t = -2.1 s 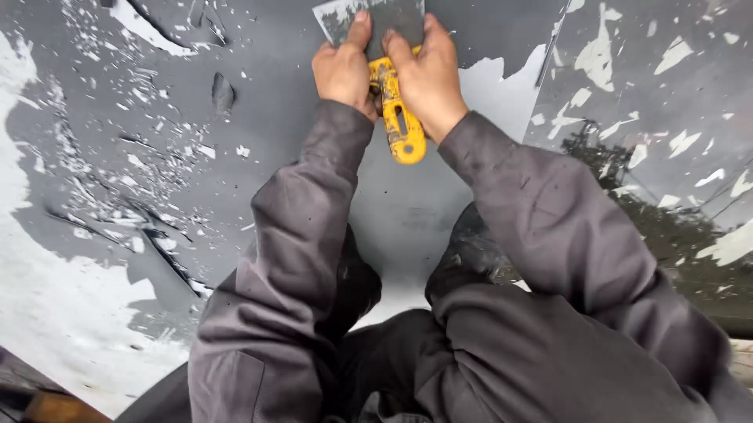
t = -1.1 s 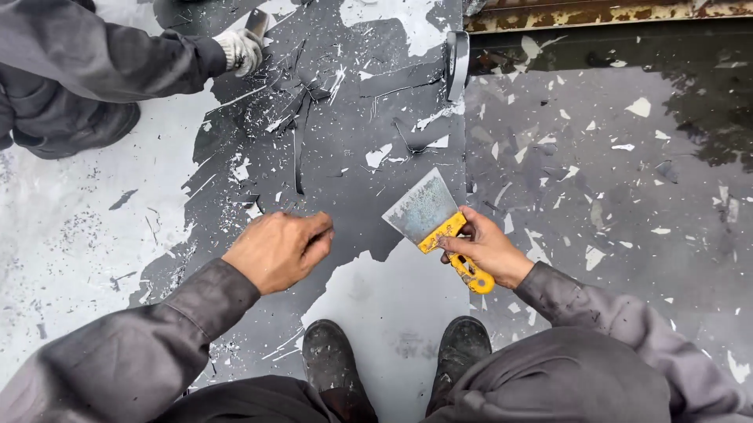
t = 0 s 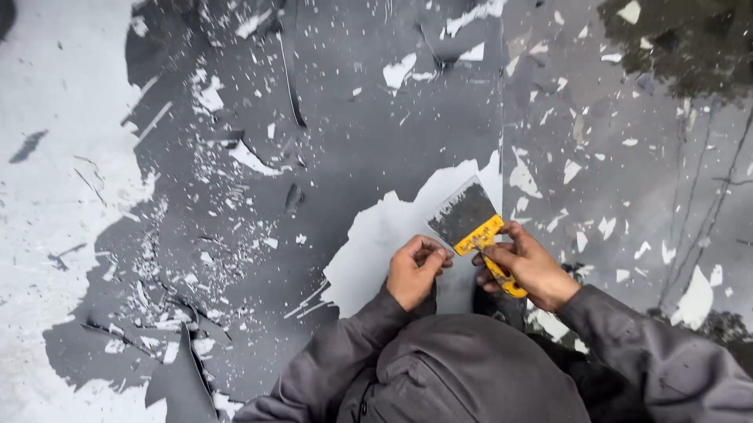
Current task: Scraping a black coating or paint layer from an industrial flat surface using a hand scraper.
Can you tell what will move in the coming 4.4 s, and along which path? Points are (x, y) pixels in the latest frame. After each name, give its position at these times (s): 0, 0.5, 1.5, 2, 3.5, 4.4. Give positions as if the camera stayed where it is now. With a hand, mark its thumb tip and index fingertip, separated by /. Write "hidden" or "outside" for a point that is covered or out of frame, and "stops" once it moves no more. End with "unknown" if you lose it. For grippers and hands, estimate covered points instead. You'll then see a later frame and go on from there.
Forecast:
hand scraper with yellow handle: (478, 235) (420, 258) (424, 251) (417, 261) (426, 252) (407, 263)
left hand: (442, 251)/(442, 251) (409, 234)/(411, 239) (413, 232)/(416, 234) (411, 228)/(415, 236) (405, 230)/(410, 231) (381, 251)/(391, 250)
right hand: (492, 243)/(495, 223) (425, 265)/(425, 265) (427, 239)/(435, 235) (422, 245)/(425, 245) (420, 236)/(425, 232) (398, 255)/(405, 244)

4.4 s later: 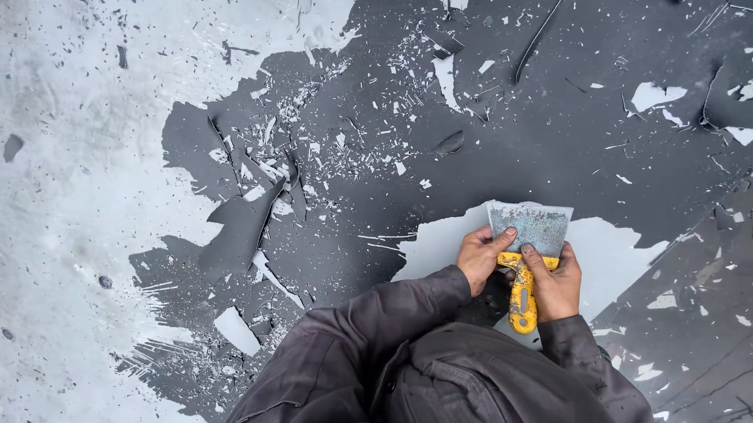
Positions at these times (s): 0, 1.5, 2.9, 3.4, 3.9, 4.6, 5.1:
hand scraper with yellow handle: (526, 260) (494, 251) (523, 217) (523, 265) (509, 238) (518, 262) (537, 240)
left hand: (511, 229)/(517, 234) (475, 218)/(483, 221) (520, 178)/(526, 186) (520, 226)/(529, 228) (517, 193)/(518, 204) (515, 217)/(521, 225) (526, 197)/(529, 208)
right hand: (528, 248)/(538, 242) (497, 253)/(496, 250) (529, 223)/(530, 220) (538, 247)/(541, 245) (525, 221)/(530, 221) (533, 245)/(542, 239) (550, 222)/(557, 215)

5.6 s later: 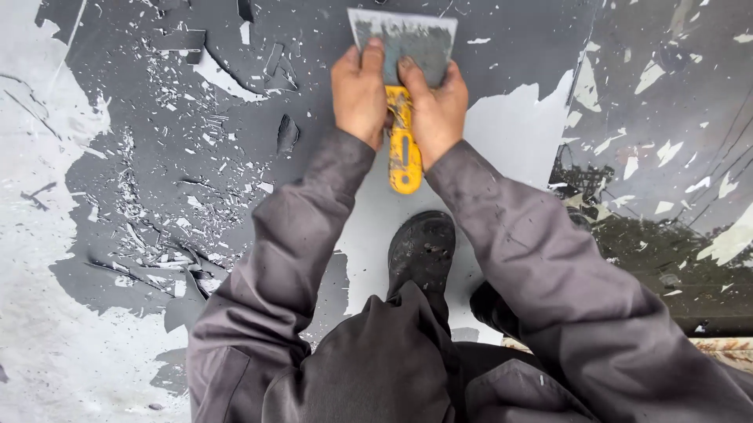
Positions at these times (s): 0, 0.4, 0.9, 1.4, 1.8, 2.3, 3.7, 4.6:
hand scraper with yellow handle: (401, 93) (420, 191) (415, 165) (472, 148) (431, 191) (428, 185) (441, 166) (434, 190)
left hand: (376, 47)/(388, 58) (410, 153)/(414, 153) (420, 117)/(414, 119) (461, 110)/(466, 102) (438, 147)/(428, 156) (437, 139)/(425, 148) (435, 116)/(434, 121) (432, 144)/(429, 150)
right hand: (408, 69)/(415, 66) (429, 170)/(433, 165) (434, 143)/(436, 144) (483, 120)/(487, 116) (451, 177)/(442, 177) (448, 171)/(437, 176) (457, 136)/(453, 135) (449, 167)/(443, 169)

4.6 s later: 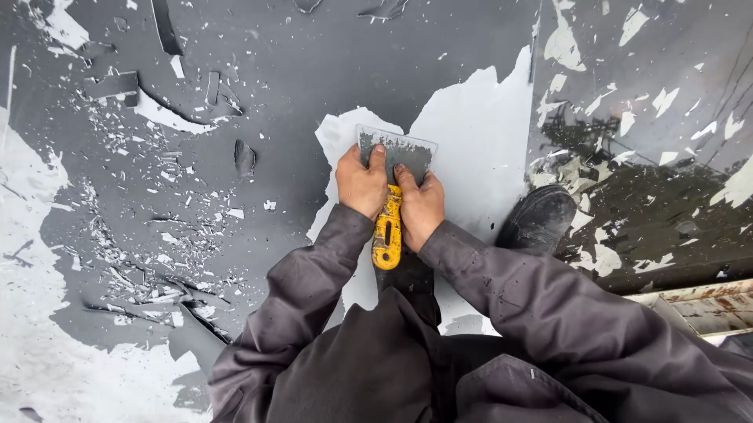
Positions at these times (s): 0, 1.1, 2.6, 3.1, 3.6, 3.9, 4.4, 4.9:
hand scraper with yellow handle: (392, 192) (412, 129) (351, 148) (204, 137) (379, 176) (373, 160) (351, 89) (388, 165)
left hand: (380, 146)/(380, 151) (372, 104)/(381, 108) (316, 159)/(340, 167) (192, 205)/(225, 195) (356, 148)/(367, 147) (345, 132)/(355, 133) (330, 51)/(341, 60) (376, 126)/(384, 136)
right hand: (401, 166)/(399, 168) (404, 98)/(404, 93) (327, 134)/(339, 117) (188, 107)/(200, 106) (383, 153)/(385, 143) (375, 135)/(376, 131) (366, 65)/(366, 62) (404, 142)/(401, 139)

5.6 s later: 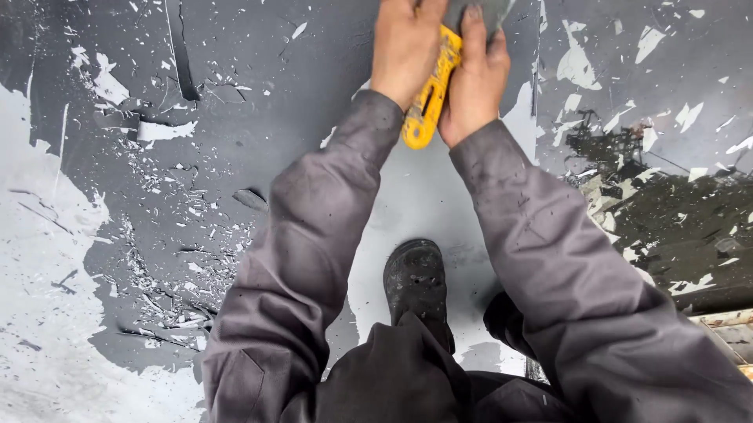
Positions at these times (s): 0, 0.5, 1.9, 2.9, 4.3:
hand scraper with yellow handle: (447, 49) (413, 164) (438, 139) (454, 134) (489, 88)
left hand: (441, 4)/(440, 10) (402, 126)/(407, 138) (437, 94)/(433, 112) (452, 84)/(449, 101) (475, 47)/(482, 49)
right hand: (472, 28)/(466, 19) (428, 146)/(424, 144) (458, 114)/(453, 116) (473, 111)/(466, 108) (512, 55)/(504, 54)

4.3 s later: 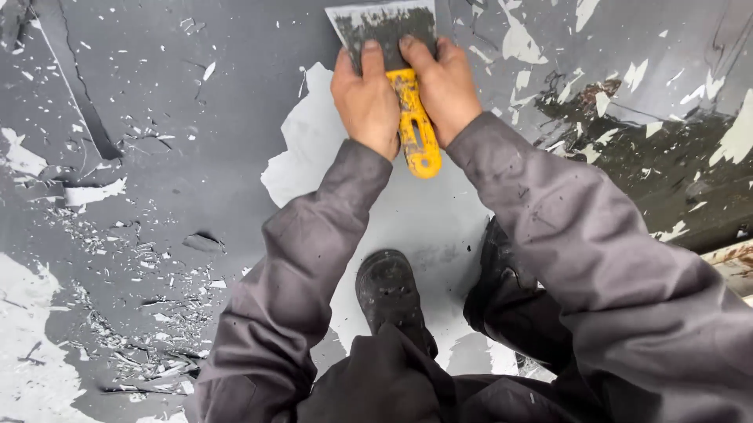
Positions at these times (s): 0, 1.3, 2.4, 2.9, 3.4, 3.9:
hand scraper with yellow handle: (401, 80) (183, 131) (283, 230) (209, 138) (288, 224) (249, 73)
left hand: (372, 42)/(383, 41) (155, 136)/(167, 134) (241, 211)/(257, 201) (163, 117)/(187, 117) (247, 203)/(263, 196) (198, 39)/(215, 41)
right hand: (413, 41)/(407, 41) (177, 92)/(192, 100) (273, 209)/(275, 200) (198, 120)/(200, 109) (279, 193)/(282, 186) (243, 45)/(247, 41)

